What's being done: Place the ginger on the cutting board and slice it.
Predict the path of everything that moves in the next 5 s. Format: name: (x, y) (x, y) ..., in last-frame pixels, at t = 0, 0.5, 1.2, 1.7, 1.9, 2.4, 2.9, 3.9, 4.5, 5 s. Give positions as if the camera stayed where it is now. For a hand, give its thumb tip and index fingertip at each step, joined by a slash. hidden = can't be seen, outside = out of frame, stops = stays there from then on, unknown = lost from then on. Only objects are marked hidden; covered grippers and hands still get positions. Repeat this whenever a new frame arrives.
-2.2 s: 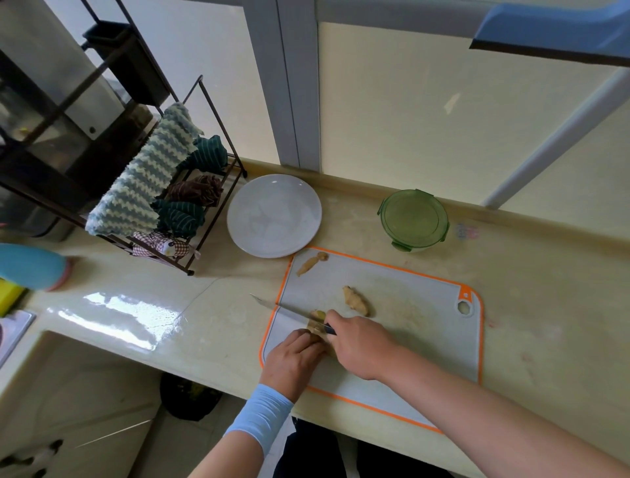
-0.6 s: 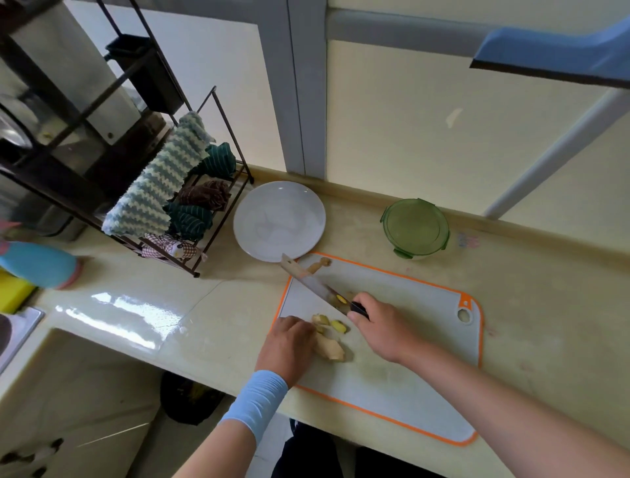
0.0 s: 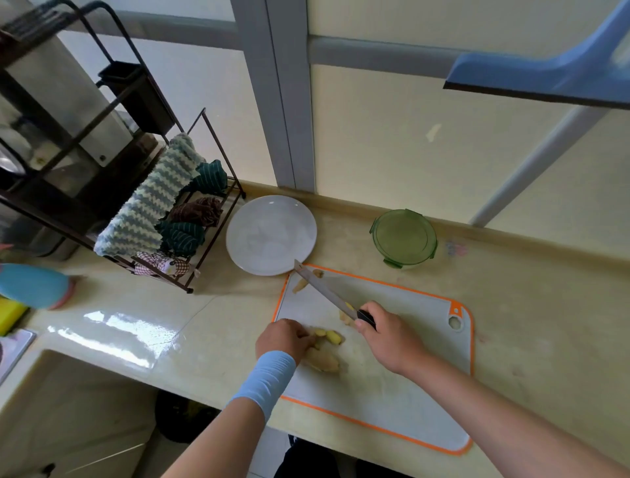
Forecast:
cleaver with black handle: (340, 301) (330, 293) (334, 304) (342, 289) (340, 293) (339, 297) (346, 301) (389, 305) (385, 299) (383, 302)
small oval ginger piece: (335, 337) (335, 337) (335, 337) (335, 337) (335, 337) (335, 337) (335, 337) (335, 337) (325, 309) (335, 283)
small ginger offcut: (320, 333) (320, 333) (320, 333) (320, 333) (320, 333) (320, 333) (320, 333) (317, 314) hidden hidden
left hand: (311, 336)/(305, 338) (316, 336)/(320, 331) (309, 339)/(312, 338) (304, 284)/(309, 278) (304, 337)/(308, 332) (302, 347)/(301, 350) (306, 302)/(310, 300) (313, 315)/(317, 309) (325, 311)/(327, 307) (358, 320)/(355, 311)
right hand: (356, 319)/(361, 319) (349, 312)/(352, 311) (351, 326)/(353, 324) (355, 314)/(357, 313) (354, 316)/(355, 316) (354, 319)/(356, 319) (362, 323)/(364, 321) (409, 336)/(405, 313) (403, 334)/(399, 311) (401, 334)/(396, 314)

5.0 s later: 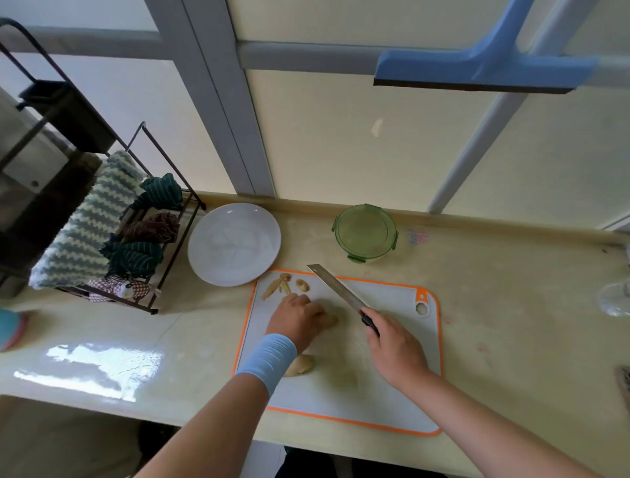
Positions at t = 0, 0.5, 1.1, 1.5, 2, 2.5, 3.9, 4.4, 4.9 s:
cleaver with black handle: (349, 298) (357, 309) (348, 326) (336, 326) (341, 317) (328, 324) (325, 331) (317, 327) (338, 286)
smaller knobby ginger chunk: (326, 319) (326, 333) (324, 333) (323, 332) (313, 324) (311, 335) (309, 333) (310, 333) (303, 333)
left hand: (328, 319)/(324, 310) (305, 359)/(329, 336) (320, 343)/(318, 339) (312, 355)/(321, 342) (310, 330)/(308, 317) (307, 350)/(306, 338) (310, 366)/(312, 337) (309, 344)/(306, 340) (314, 315)/(313, 311)
right hand: (369, 327)/(364, 308) (370, 327)/(368, 310) (365, 337)/(364, 332) (355, 338)/(349, 327) (360, 329)/(357, 321) (348, 334)/(343, 323) (350, 346)/(341, 337) (340, 341)/(339, 336) (356, 304)/(352, 299)

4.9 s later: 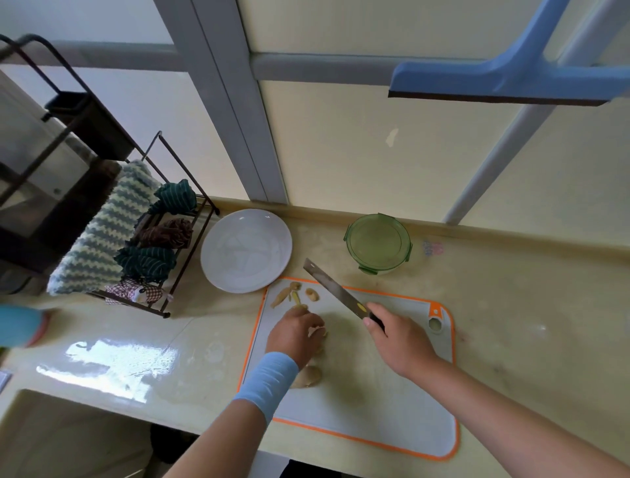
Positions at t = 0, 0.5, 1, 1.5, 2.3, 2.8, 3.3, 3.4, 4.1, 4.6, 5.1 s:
cleaver with black handle: (348, 299) (341, 299) (337, 302) (332, 308) (339, 326) (322, 336) (315, 338) (314, 337) (297, 339) stops
smaller knobby ginger chunk: (319, 344) (319, 344) (319, 344) (311, 354) (303, 332) (291, 343) (297, 340) (297, 339) (289, 339) stops
left hand: (323, 327)/(322, 322) (295, 290)/(296, 289) (301, 317)/(310, 308) (319, 367)/(321, 343) (308, 334)/(306, 323) (280, 351)/(292, 347) (284, 345)/(293, 340) stops
right hand: (366, 318)/(362, 312) (359, 318)/(354, 311) (354, 322)/(351, 310) (350, 328)/(347, 316) (357, 346)/(354, 338) (342, 350)/(345, 354) (333, 348)/(329, 337) (332, 347)/(325, 334) (322, 360)/(313, 343) (326, 359)/(317, 342) (327, 355)/(317, 339)

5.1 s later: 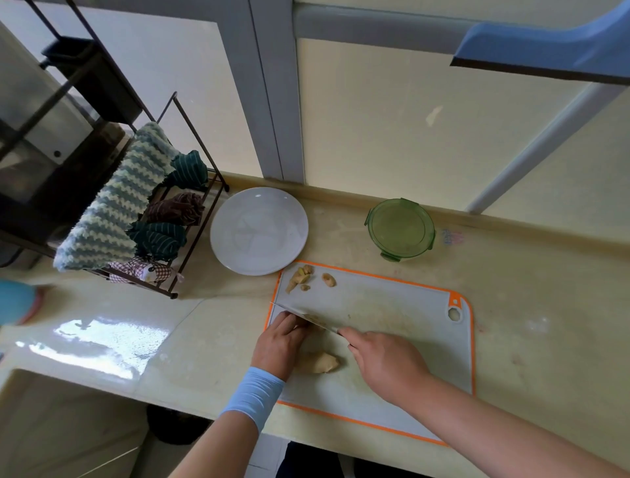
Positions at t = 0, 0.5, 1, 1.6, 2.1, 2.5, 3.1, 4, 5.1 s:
cleaver with black handle: (320, 324) (318, 322) (322, 320) (344, 279) (352, 271) (344, 287) (324, 326) (303, 325) (316, 325)
left hand: (301, 333)/(311, 330) (301, 331)/(310, 328) (302, 332)/(309, 328) (309, 305)/(318, 289) (306, 276)/(311, 270) (316, 324)/(308, 317) (294, 332)/(300, 323) (288, 325)/(296, 328) (291, 330)/(300, 327)
right hand: (351, 343)/(338, 326) (348, 339)/(339, 325) (344, 334)/(340, 323) (364, 299)/(362, 295) (371, 291)/(364, 281) (362, 306)/(359, 299) (342, 340)/(342, 331) (328, 351)/(321, 333) (337, 342)/(329, 324)

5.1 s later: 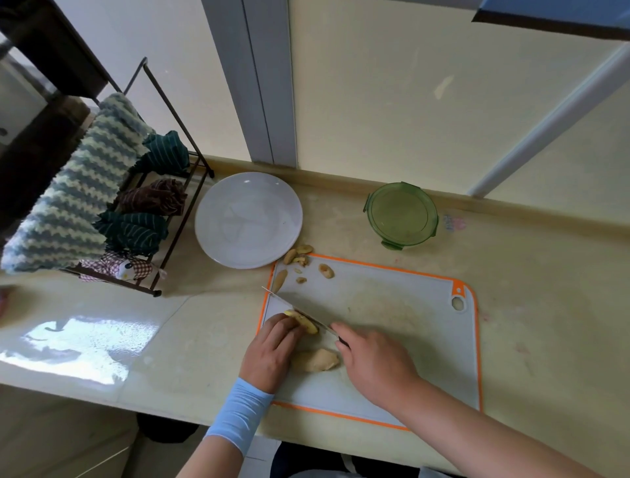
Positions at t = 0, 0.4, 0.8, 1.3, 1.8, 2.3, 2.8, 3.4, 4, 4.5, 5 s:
cleaver with black handle: (315, 321) (323, 323) (306, 326) (307, 325) (308, 322) (312, 321) (323, 325) (344, 326) (353, 294) (375, 299) (369, 324)
left hand: (288, 327)/(298, 323) (292, 328)/(300, 326) (289, 325)/(296, 327) (287, 325)/(295, 328) (288, 328)/(297, 329) (290, 331)/(299, 328) (290, 333)/(299, 330) (295, 326)/(303, 321) (285, 301)/(290, 297) (287, 308)/(310, 301) (294, 306)/(294, 303)
right hand: (338, 339)/(329, 319) (347, 338)/(340, 321) (342, 355)/(332, 338) (344, 362)/(335, 340) (343, 342)/(332, 327) (344, 338)/(335, 327) (352, 342)/(344, 332) (368, 338)/(370, 335) (383, 322)/(374, 293) (401, 339)/(401, 312) (401, 368)/(396, 349)

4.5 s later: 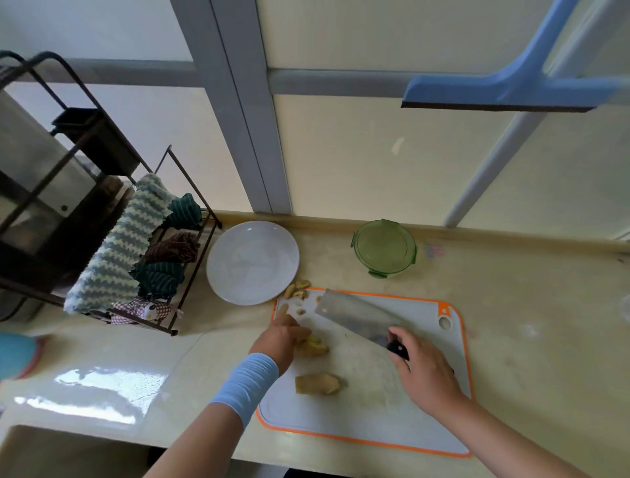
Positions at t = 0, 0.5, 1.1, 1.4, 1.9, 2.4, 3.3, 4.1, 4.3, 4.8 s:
cleaver with black handle: (368, 323) (365, 348) (364, 354) stops
thin ginger slice: (306, 338) (297, 336) (310, 323) (345, 298) (355, 301) (357, 299) stops
left hand: (289, 338)/(310, 330) (294, 334)/(295, 332) (305, 328)/(302, 323) (285, 311)/(280, 307) (281, 312)/(278, 312) (311, 323)/(306, 311) (303, 312)/(309, 307) (282, 313)/(288, 302) (288, 308)/(287, 301) (278, 308)/(276, 301)
right hand: (393, 358)/(391, 333) (398, 387)/(390, 369) (312, 326)/(308, 324) (347, 299)/(345, 296) (367, 312)/(361, 302) (318, 320)/(315, 320) (369, 298)/(370, 291) (310, 283)/(308, 284) (310, 287)/(309, 288) (310, 294)/(303, 291)

